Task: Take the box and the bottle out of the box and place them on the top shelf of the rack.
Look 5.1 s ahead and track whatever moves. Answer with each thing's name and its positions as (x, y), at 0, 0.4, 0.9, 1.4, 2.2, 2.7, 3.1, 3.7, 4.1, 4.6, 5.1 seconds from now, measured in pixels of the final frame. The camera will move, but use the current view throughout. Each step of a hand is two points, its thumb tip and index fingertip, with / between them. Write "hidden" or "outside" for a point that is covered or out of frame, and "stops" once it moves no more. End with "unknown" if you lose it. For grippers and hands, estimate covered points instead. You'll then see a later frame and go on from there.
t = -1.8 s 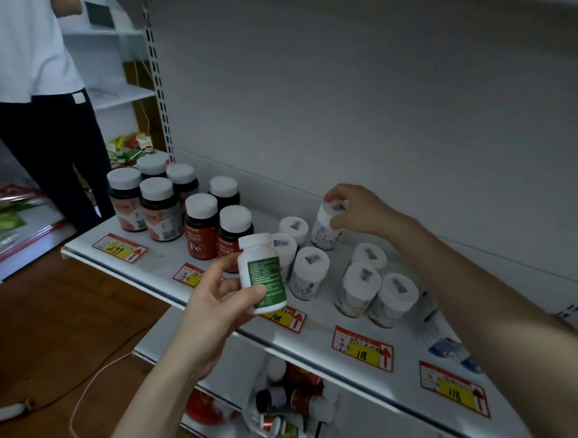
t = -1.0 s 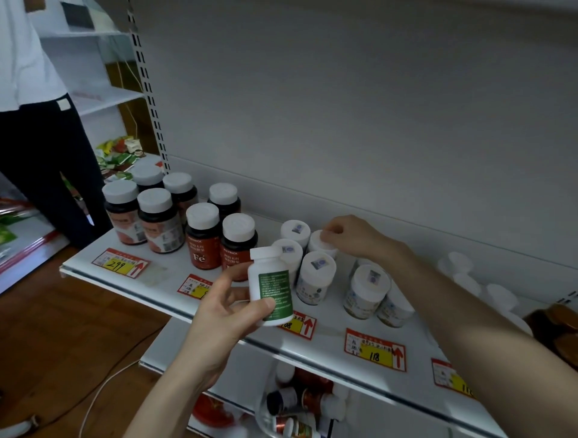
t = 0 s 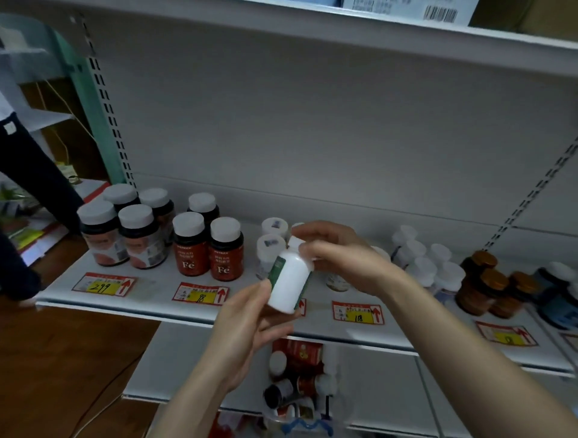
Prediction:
white bottle with green label: (290, 277) (354, 314) outside outside outside outside outside outside outside hidden hidden
left hand: (272, 282)/(284, 281) (347, 320)/(332, 306) outside/(565, 373) outside outside outside outside outside outside outside outside
right hand: (295, 245)/(287, 232) (354, 276)/(350, 270) outside outside outside outside outside outside outside (469, 386)/(446, 373) (337, 405)/(327, 392)

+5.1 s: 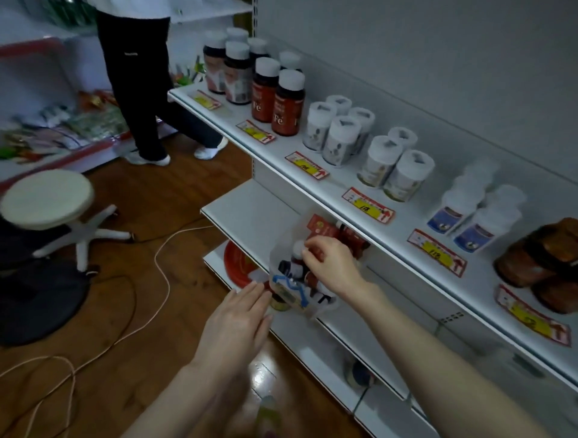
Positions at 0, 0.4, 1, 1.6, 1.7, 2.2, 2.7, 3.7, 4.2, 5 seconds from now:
white bottle with red label: hidden (305, 265) (311, 275) (313, 278) (313, 278) (313, 277) (328, 269) (331, 278) (392, 346) hidden
white bottle with orange and green label: hidden hidden (297, 287) (297, 287) (297, 287) (297, 287) (297, 287) (301, 257) (331, 297) hidden
left hand: (271, 315)/(270, 300) (263, 277)/(262, 262) (282, 262)/(280, 243) (282, 261)/(280, 246) (283, 260)/(280, 245) (283, 262)/(280, 246) (299, 268)/(305, 254) (303, 259)/(294, 244) (326, 298)/(316, 287) unknown
right hand: (303, 249)/(303, 243) (305, 252)/(310, 244) (312, 279)/(321, 270) (321, 288)/(328, 279) (322, 287)/(329, 280) (315, 284)/(327, 277) (334, 273)/(345, 262) (337, 282)/(352, 272) (416, 353)/(430, 340) unknown

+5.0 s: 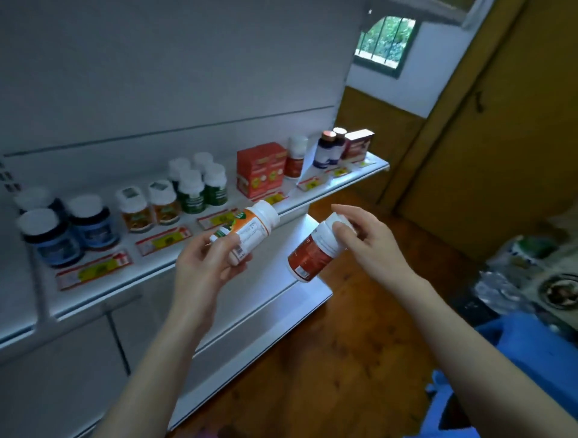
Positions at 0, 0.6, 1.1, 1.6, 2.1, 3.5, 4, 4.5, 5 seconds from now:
white bottle with red label: (320, 247) (359, 155) (338, 143) (315, 149) (314, 151) (310, 149) (310, 149) (310, 149) hidden
white bottle with orange and green label: (246, 232) (327, 124) (310, 121) (310, 133) (307, 134) (303, 148) (207, 198) (130, 156) (122, 179)
left hand: (235, 235)/(235, 237) (324, 123)/(316, 126) (306, 122)/(303, 125) (305, 136)/(305, 134) (303, 137)/(301, 135) (313, 151)/(287, 158) (212, 218)/(207, 207) (165, 263)/(149, 257) (172, 264)/(157, 266)
right hand: (334, 222)/(328, 204) (369, 124)/(372, 131) (343, 135)/(327, 124) (323, 142)/(301, 131) (315, 140)/(301, 133) (292, 128)/(296, 130) (198, 172)/(193, 169) (126, 131)/(118, 123) (110, 168)/(105, 163)

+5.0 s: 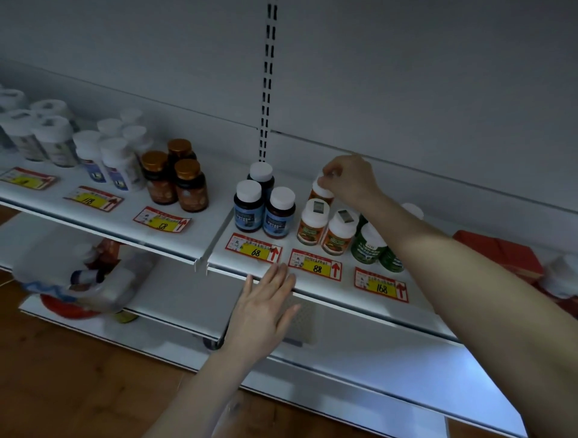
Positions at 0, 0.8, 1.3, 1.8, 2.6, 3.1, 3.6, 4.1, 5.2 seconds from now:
red carton with yellow cartoon: hidden hidden (128, 250) (128, 250) (128, 250) (117, 247) (115, 250) (115, 255) (58, 267)
white bottle with red label: hidden (87, 254) (87, 254) (87, 254) (87, 254) (87, 254) (89, 255) (105, 257) (32, 272)
left hand: (298, 297)/(290, 282) (286, 302)/(278, 279) (11, 350)/(29, 330) outside (30, 271)/(41, 267) (40, 274)/(44, 261) (65, 261)/(69, 244) (87, 253)/(84, 244) outside
right hand: (320, 176)/(321, 170) (286, 161)/(288, 160) outside outside/(13, 256) (110, 260)/(124, 238) (101, 255)/(114, 241) (85, 258)/(113, 251) (91, 265)/(109, 253) (21, 280)/(47, 260)

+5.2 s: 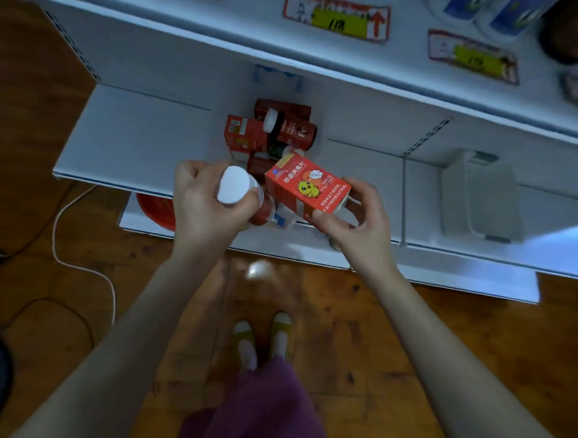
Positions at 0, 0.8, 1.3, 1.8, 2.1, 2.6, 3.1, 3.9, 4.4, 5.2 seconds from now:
red carton with yellow cartoon: (308, 187) outside outside outside outside outside outside outside outside outside
white bottle with red label: (246, 194) (493, 203) outside outside outside outside outside outside outside outside
left hand: (256, 187)/(230, 160) outside unknown
right hand: (314, 212)/(339, 180) outside unknown

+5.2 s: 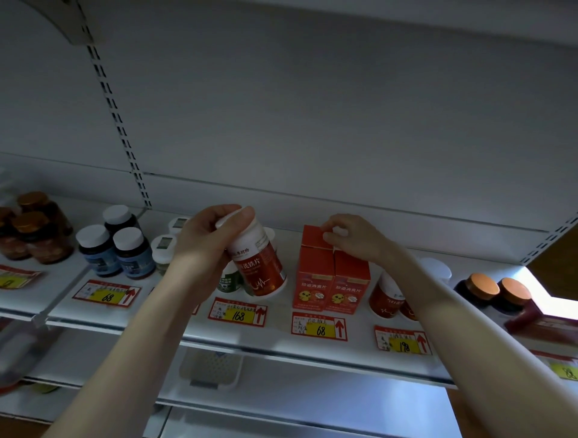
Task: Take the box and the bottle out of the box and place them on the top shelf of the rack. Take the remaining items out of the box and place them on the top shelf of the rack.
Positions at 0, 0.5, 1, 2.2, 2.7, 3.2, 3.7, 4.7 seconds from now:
white bottle with red label: (253, 254) (280, 235) (361, 286) (413, 244) (402, 254) (403, 257) (403, 257) hidden
left hand: (248, 214)/(248, 209) (264, 176)/(282, 194) (362, 259)/(367, 239) (388, 386)/(372, 358) (384, 384)/(371, 357) (392, 381)/(381, 362) (237, 415)/(235, 396) outside
right hand: (323, 232)/(318, 226) (286, 247)/(292, 228) (389, 229)/(389, 217) (401, 223)/(402, 207) (389, 244)/(387, 235) (394, 229)/(389, 226) (239, 248)/(238, 243) outside

